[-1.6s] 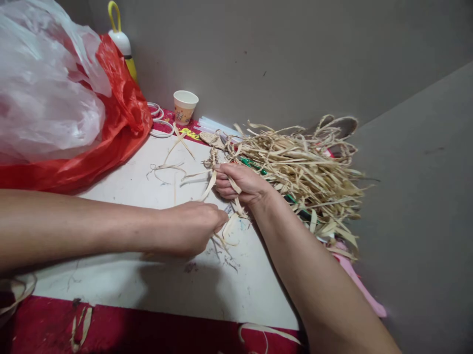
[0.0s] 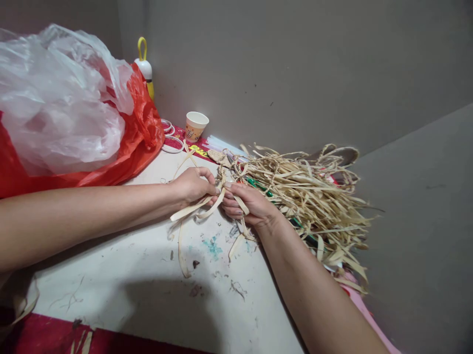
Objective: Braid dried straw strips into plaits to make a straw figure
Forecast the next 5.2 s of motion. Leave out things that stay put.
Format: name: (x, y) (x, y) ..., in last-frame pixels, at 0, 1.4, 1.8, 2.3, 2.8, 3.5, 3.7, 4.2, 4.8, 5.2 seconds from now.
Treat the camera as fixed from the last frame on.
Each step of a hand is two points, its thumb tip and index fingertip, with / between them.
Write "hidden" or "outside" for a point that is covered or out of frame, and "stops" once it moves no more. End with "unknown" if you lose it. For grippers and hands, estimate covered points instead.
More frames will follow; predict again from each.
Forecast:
left hand: (218, 192)/(215, 185) (214, 194)/(214, 192) (212, 192)/(213, 192) (213, 195)/(214, 188) (214, 183)/(214, 189) (214, 197)/(217, 200) (212, 198)/(214, 203) (222, 195)/(216, 198) (221, 194)/(212, 197) (218, 193)/(216, 201)
right hand: (223, 186)/(232, 197) (211, 191)/(216, 199) (211, 190)/(224, 197) (210, 189)/(225, 197) (213, 187)/(220, 196) (214, 190)/(217, 199) (213, 193)/(217, 202) (215, 192)/(220, 202) (220, 195)/(228, 202) (218, 195)/(217, 200)

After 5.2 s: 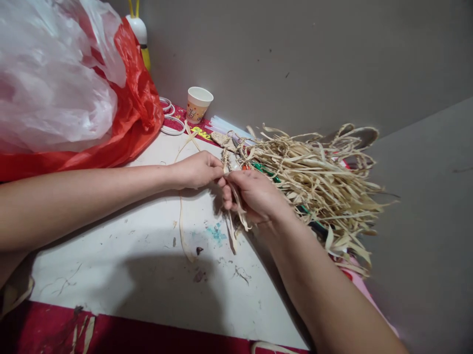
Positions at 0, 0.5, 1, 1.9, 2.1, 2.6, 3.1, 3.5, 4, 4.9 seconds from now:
left hand: (222, 177)/(220, 186) (225, 180)/(218, 183) (229, 177)/(225, 181) (223, 182)/(217, 185) (216, 185)/(215, 188) (223, 192)/(228, 198) (230, 193)/(230, 201) (221, 173)/(220, 177) (225, 178)/(222, 184) (226, 185)/(223, 188)
right hand: (222, 179)/(221, 185) (213, 194)/(214, 205) (241, 161)/(240, 177) (224, 179)/(238, 187) (221, 183)/(228, 190) (217, 179)/(236, 189) (220, 180)/(236, 188) (221, 175)/(224, 182) (222, 178)/(225, 187) (221, 184)/(221, 193)

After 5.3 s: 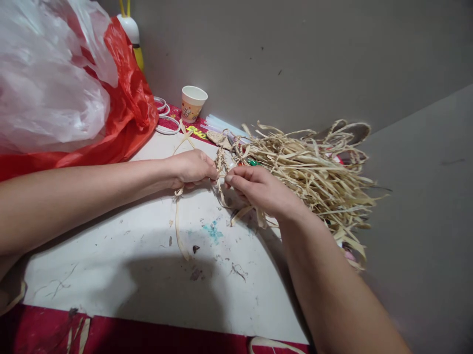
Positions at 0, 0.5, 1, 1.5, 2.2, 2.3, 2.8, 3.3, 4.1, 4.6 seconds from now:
braided straw plait: (221, 172) (221, 169) (221, 173) (221, 171) (221, 172) (220, 172) (219, 168) (223, 159) (220, 175) (221, 177)
left hand: (218, 179)/(215, 182) (221, 180)/(211, 176) (219, 181)/(212, 178) (221, 181)/(215, 180) (215, 182)/(216, 188) (213, 182)/(211, 189) (207, 203)/(210, 204) unknown
right hand: (226, 181)/(229, 190) (214, 190)/(213, 204) (202, 229)/(220, 246) (217, 171)/(222, 192) (218, 182)/(233, 191) (217, 183)/(229, 192) (214, 185)/(234, 194) (219, 178)/(228, 186) (216, 179)/(222, 191) (221, 183)/(220, 192)

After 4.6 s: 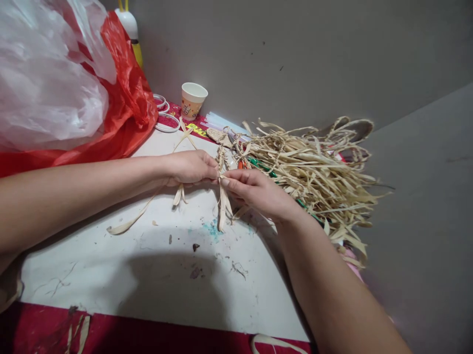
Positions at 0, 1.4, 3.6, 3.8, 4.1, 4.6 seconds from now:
braided straw plait: (221, 175) (219, 172) (218, 174) (223, 200) (220, 171) (220, 175)
right hand: (221, 181)/(220, 190) (188, 234)/(202, 246) (215, 182)/(215, 189) (218, 179)/(220, 187) (217, 178)/(216, 186) (215, 179)/(218, 193)

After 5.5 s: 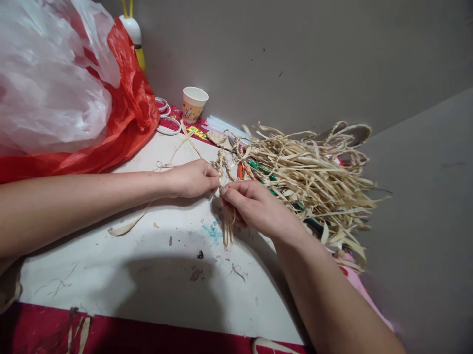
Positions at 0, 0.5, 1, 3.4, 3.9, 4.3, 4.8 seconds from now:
right hand: (221, 193)/(228, 208) (209, 210)/(210, 217) (230, 173)/(229, 185) unknown

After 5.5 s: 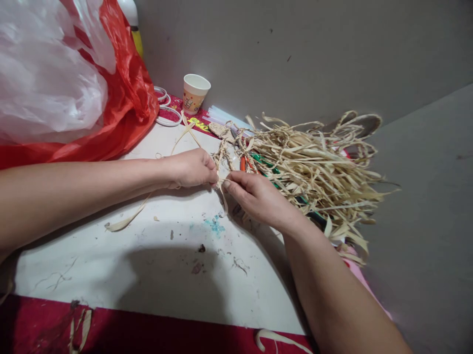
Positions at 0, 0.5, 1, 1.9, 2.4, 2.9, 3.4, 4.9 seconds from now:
long thin straw strip: hidden hidden hidden hidden (264, 213) (248, 288) stops
dried straw strip: hidden hidden hidden hidden hidden (292, 224) (279, 243) (324, 254)
left hand: (214, 183)/(213, 188) (224, 184)/(209, 183) (224, 185)/(217, 186) (223, 187)/(218, 189) (219, 190)/(213, 189) (225, 196)/(207, 188) (224, 196)/(205, 186) (222, 187)/(214, 187)
right hand: (225, 184)/(235, 196) (215, 194)/(216, 206) (241, 200)/(245, 220) (324, 160)/(336, 175) (295, 227)/(291, 230) (307, 219)/(287, 209) (309, 236)/(301, 228) (372, 230)/(358, 218)

